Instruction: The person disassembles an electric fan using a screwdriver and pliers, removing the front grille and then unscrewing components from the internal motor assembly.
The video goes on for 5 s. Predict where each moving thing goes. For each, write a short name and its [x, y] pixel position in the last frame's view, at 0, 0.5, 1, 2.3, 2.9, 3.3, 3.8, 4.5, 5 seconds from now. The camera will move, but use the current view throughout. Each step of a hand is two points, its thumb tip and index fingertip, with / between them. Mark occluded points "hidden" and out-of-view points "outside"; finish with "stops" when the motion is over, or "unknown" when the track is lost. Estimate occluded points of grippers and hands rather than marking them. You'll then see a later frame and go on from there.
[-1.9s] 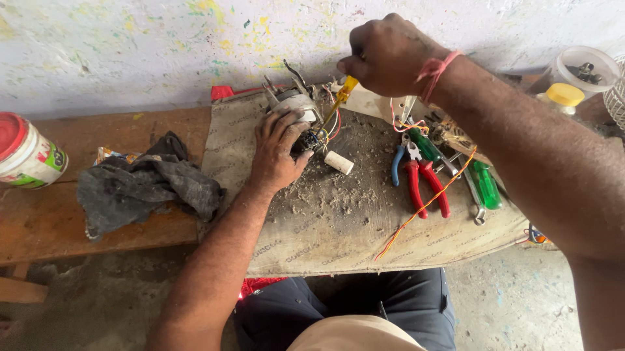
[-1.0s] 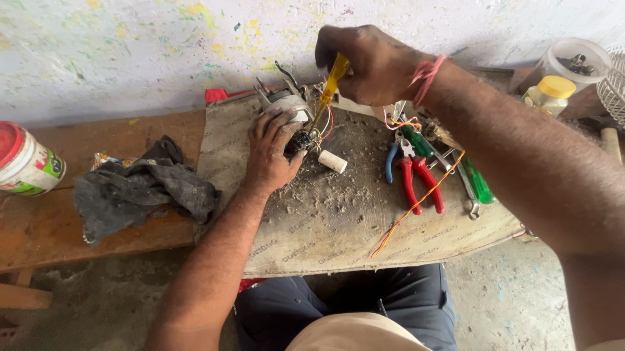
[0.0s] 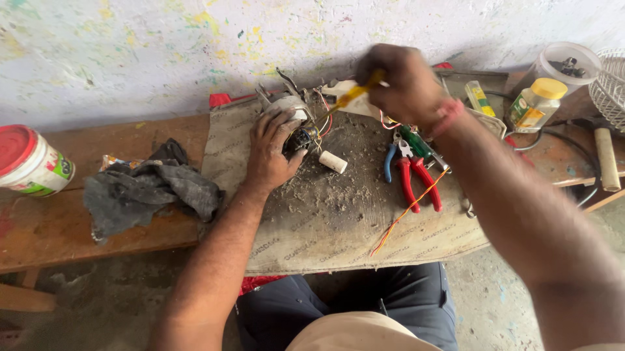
yellow-handled screwdriver: [347, 98] [358, 132] [352, 136] [360, 140] [357, 156] [358, 156] [360, 155] [362, 157] [358, 169]
left hand: [304, 152]/[299, 122] [307, 142]/[298, 127] [303, 141]/[307, 121] [289, 117]/[294, 93] [290, 130]/[295, 118] [280, 130]/[301, 119] [279, 121]/[300, 110] [281, 141]/[297, 128] [289, 171]/[297, 134]
right hand: [371, 89]/[359, 77] [364, 161]/[368, 137] [360, 164]/[363, 146] [363, 176]/[359, 160] [356, 186]/[359, 172] [356, 186]/[358, 174] [355, 187]/[359, 174] [355, 187]/[359, 173] [353, 187]/[357, 168]

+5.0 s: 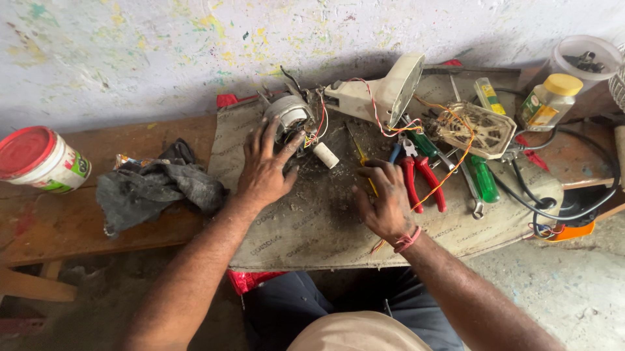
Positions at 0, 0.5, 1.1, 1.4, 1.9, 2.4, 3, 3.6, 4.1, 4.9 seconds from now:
white cylindrical capacitor: [325, 155] [327, 156] [328, 156] [331, 155] [332, 156] [328, 144] [329, 145] hidden hidden [331, 143]
left hand: [296, 171]/[304, 134] [284, 158]/[267, 116] [290, 165]/[286, 135] [292, 165]/[283, 133] [297, 169]/[287, 134] [295, 169]/[286, 134] [303, 141]/[299, 121] [289, 134]/[305, 116] [290, 133]/[305, 117] [305, 129]/[308, 117]
right hand: [358, 188]/[362, 169] [303, 139]/[308, 121] [307, 126]/[314, 119] [308, 117]/[312, 114] [299, 123]/[313, 120] [313, 120]/[310, 116] [318, 121]/[316, 123] [316, 133]/[309, 122] [320, 142]/[315, 132] [317, 110]/[319, 107]

